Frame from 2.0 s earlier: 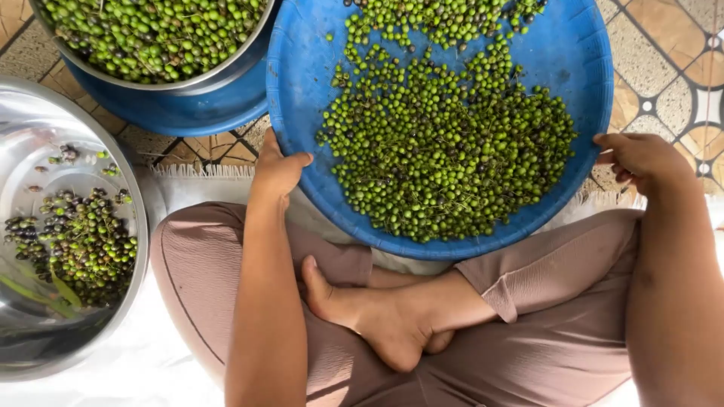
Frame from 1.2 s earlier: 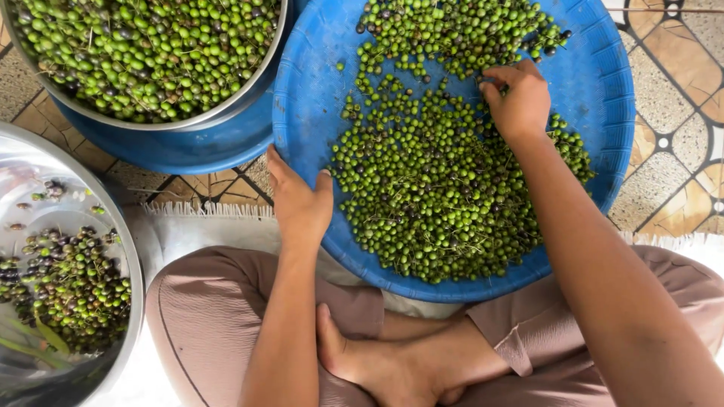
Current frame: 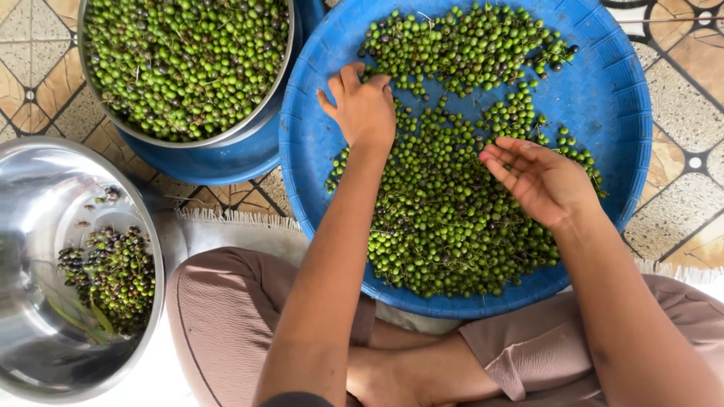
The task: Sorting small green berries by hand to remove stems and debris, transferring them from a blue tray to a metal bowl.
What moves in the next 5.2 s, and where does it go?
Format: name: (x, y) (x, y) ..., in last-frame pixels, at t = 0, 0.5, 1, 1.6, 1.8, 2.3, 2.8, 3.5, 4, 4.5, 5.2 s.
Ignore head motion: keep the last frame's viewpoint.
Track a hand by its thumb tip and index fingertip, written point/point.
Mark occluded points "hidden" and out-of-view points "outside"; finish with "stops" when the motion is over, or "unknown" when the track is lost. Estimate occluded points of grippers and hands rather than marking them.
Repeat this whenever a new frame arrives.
small handful of green and dark berries: (491, 161) (503, 168) (503, 168) (452, 164) (460, 177) (468, 166) (467, 169) (469, 172) (482, 172) (494, 172) (525, 156)
left hand: (385, 89)/(389, 82) (378, 81)/(385, 85) (390, 105)/(387, 104) (434, 171)/(441, 160) (435, 160)/(448, 165) (450, 176)/(458, 158) (458, 179)/(461, 158) (466, 169)/(465, 158) (433, 150)/(432, 137) (403, 158)/(394, 126) (365, 103)/(364, 69)
right hand: (522, 148)/(502, 143) (516, 144)/(494, 142) (513, 141)/(493, 140) (476, 180)/(462, 160) (474, 180)/(463, 161) (487, 171)/(474, 159) (475, 174)/(471, 160) (465, 172)/(464, 166) (493, 157)/(478, 155) (501, 146)/(476, 148) (539, 129)/(520, 129)

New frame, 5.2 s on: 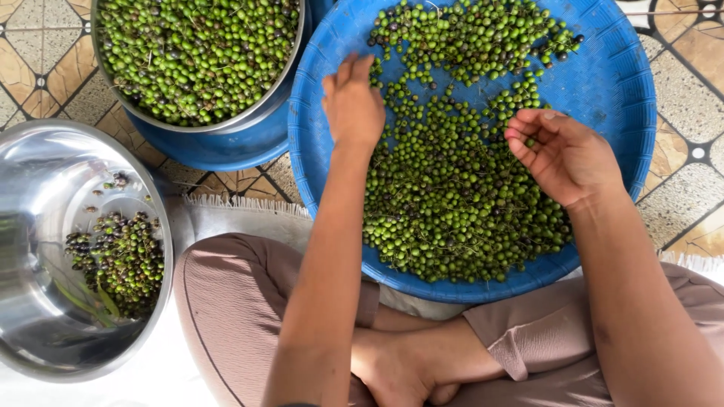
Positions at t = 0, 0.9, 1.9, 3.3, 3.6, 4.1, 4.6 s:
small handful of green and dark berries: (529, 142) (531, 144) (527, 148) (500, 161) stops
left hand: (370, 90)/(370, 56) (354, 42)/(365, 42) (395, 66)/(402, 54) (392, 98)/(396, 98) (391, 82)/(392, 87) (389, 52)/(391, 43) (387, 80)/(388, 64)
right hand: (544, 115)/(524, 115) (541, 116)/(523, 117) (536, 120)/(517, 121) (512, 130)/(486, 135) stops

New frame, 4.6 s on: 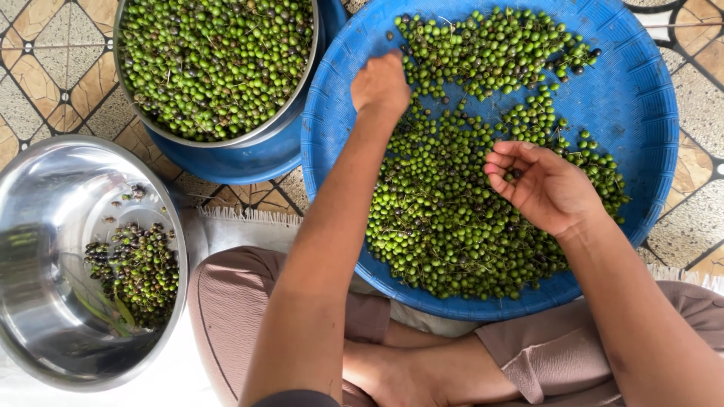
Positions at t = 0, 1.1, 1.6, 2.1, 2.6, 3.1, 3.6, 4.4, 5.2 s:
small handful of green and dark berries: (512, 175) (514, 171) (516, 171) (515, 170) (516, 168) (512, 168) hidden hidden (536, 168)
left hand: (396, 90)/(396, 74) (410, 47)/(430, 30) (408, 62)/(414, 51) (405, 75)/(412, 70) (511, 144)/(517, 147) (490, 146)/(497, 148) (497, 149)/(501, 151) (493, 168)/(492, 168) (503, 145)/(503, 139)
right hand: (522, 145)/(498, 148) (527, 142)/(503, 146) (528, 143)/(503, 146) (528, 141)/(505, 144) (528, 143)/(509, 143) (516, 150)/(504, 143) (505, 154)/(508, 147) (504, 165)/(503, 166) (547, 128)/(516, 143)

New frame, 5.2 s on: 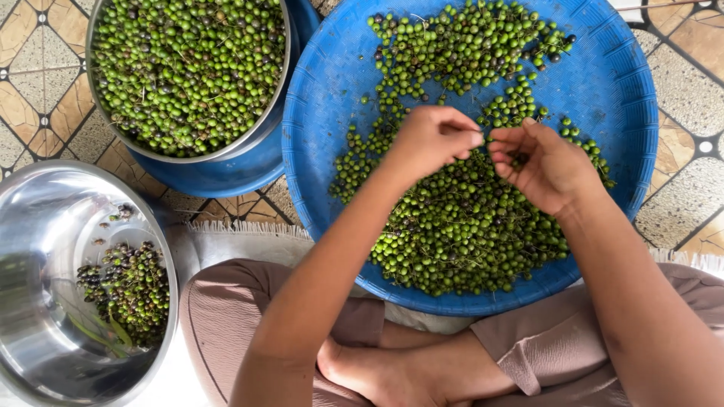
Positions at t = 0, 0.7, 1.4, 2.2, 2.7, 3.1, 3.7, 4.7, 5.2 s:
small handful of green and dark berries: (518, 161) (504, 168) (506, 164) (506, 158) (505, 158) (506, 158) (505, 159) (502, 162) (287, 218)
left hand: (481, 141)/(481, 135) (382, 57)/(378, 61) (497, 160)/(481, 153) (362, 99)/(381, 86) (399, 82)/(395, 78) (400, 88)/(394, 79) (400, 90)/(397, 88) (429, 203)/(431, 188) (408, 219)/(406, 224)
right hand: (525, 120)/(495, 137) (509, 134)/(483, 146) (510, 136)/(487, 141) (510, 133)/(490, 134) (509, 132)/(489, 135) (511, 132)/(490, 135) (509, 134)/(490, 136) (513, 136)/(485, 137) (262, 204)/(261, 205)

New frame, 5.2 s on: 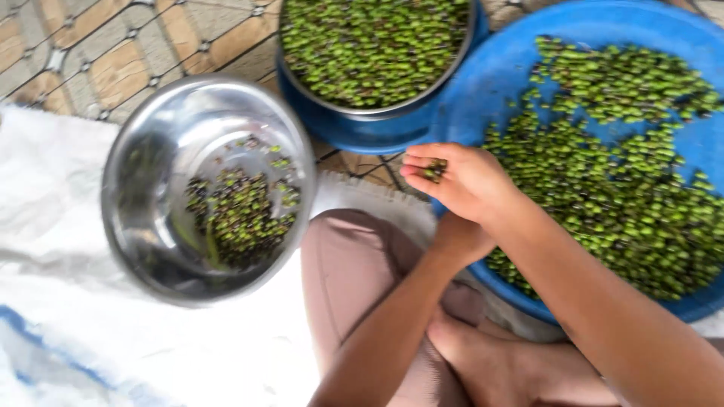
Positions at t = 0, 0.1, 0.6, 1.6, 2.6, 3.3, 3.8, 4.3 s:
steel bowl with a few dark berries and leaves: (208, 190) (208, 190) (207, 186) outside outside outside outside outside
small handful of green and dark berries: (434, 171) (351, 164) hidden hidden hidden hidden hidden hidden
left hand: (518, 216)/(510, 222) (544, 213)/(541, 220) (544, 208)/(532, 227) (423, 160)/(411, 171) (433, 178)/(407, 139) (437, 173)/(409, 135) (440, 167)/(407, 131) (456, 143)/(442, 109)
right hand: (420, 150)/(412, 152) (323, 147)/(324, 148) (298, 176)/(306, 176) outside outside outside unknown

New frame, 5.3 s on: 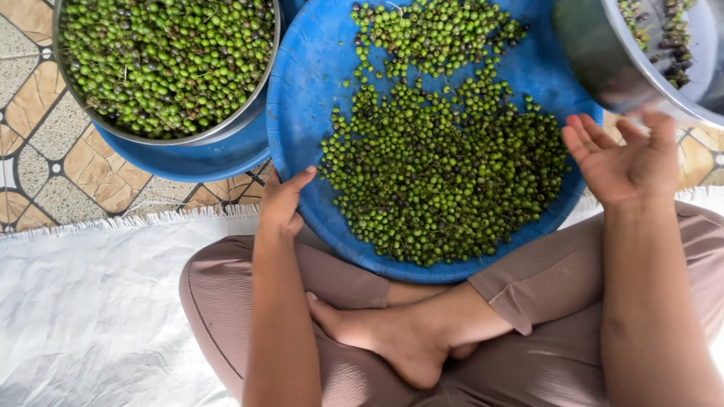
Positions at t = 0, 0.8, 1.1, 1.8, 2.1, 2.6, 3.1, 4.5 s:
large blue plastic tray of berries: (436, 119) (373, 146) (336, 191) (395, 134) (442, 158) (445, 157) (450, 145) (450, 145)
steel bowl with a few dark berries and leaves: (662, 32) (666, 14) (659, 13) outside stops
left hand: (313, 166)/(299, 155) (270, 246)/(244, 231) (235, 311)/(223, 296) (275, 226)/(251, 201) (302, 209)/(291, 194) (288, 215)/(249, 202) (292, 187)/(249, 169) (291, 107)/(272, 83)
right hand: (638, 110)/(617, 126) (671, 102)/(675, 105) (662, 103)/(659, 101) (560, 75)/(557, 63) (616, 112)/(607, 111) (631, 84)/(630, 75) (539, 53)/(520, 55) (438, 105)/(428, 112)

